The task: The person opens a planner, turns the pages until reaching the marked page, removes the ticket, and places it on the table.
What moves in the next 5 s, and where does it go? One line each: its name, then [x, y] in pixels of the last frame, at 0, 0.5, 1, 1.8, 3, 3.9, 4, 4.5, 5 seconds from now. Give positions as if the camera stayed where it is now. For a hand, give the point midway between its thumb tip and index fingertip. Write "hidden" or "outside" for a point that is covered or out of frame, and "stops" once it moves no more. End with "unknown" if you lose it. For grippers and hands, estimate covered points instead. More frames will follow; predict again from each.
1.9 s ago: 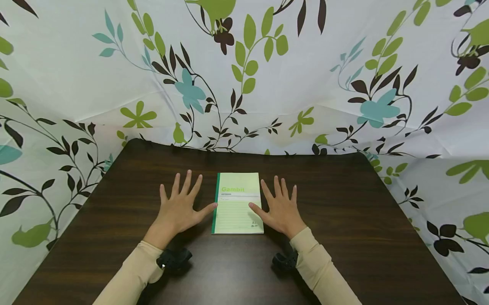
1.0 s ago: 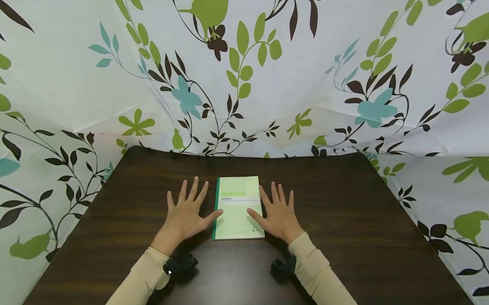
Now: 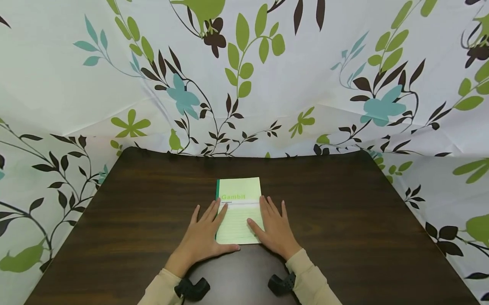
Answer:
light green notebook: [239, 210] [239, 210] [239, 209] [237, 207] [215, 211] stops
right hand: [253, 211] [256, 210] [257, 209] [252, 204] [201, 241] [247, 213] [245, 215] [234, 225] [234, 225]

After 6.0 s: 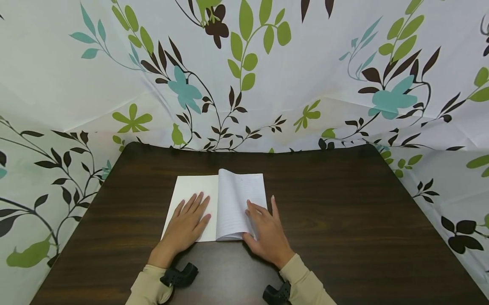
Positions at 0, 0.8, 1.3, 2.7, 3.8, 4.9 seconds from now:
left hand: [205, 209] [187, 198] [185, 190] [211, 210] [210, 210] unknown
right hand: [244, 218] [214, 217] [205, 235] [242, 217] [258, 211] [199, 230]

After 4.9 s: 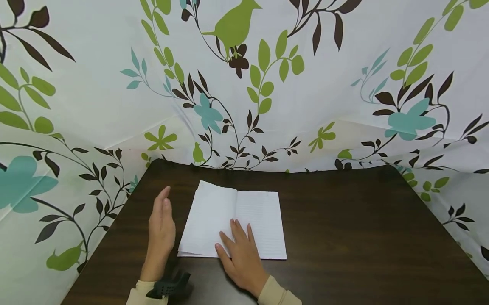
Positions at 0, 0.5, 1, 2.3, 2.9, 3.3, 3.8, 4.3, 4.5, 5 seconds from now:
right hand: [215, 242] [224, 243] [273, 225] [252, 239] [272, 224] [231, 227] [218, 244] [231, 235] [241, 221] [256, 200]

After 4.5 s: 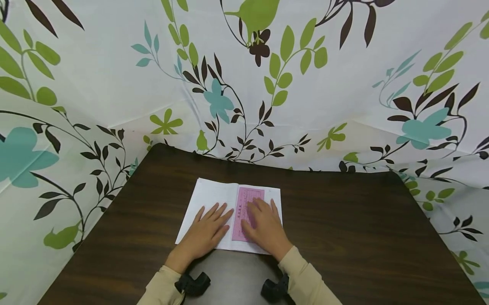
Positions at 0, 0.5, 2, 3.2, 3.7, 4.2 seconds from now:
pink paper ticket: [248, 214] [248, 216] [311, 223] stops
left hand: [228, 221] [227, 223] [227, 222] [227, 221] [227, 222] [206, 215]
right hand: [243, 216] [259, 196] [318, 202] [247, 228] [234, 233] [248, 233]

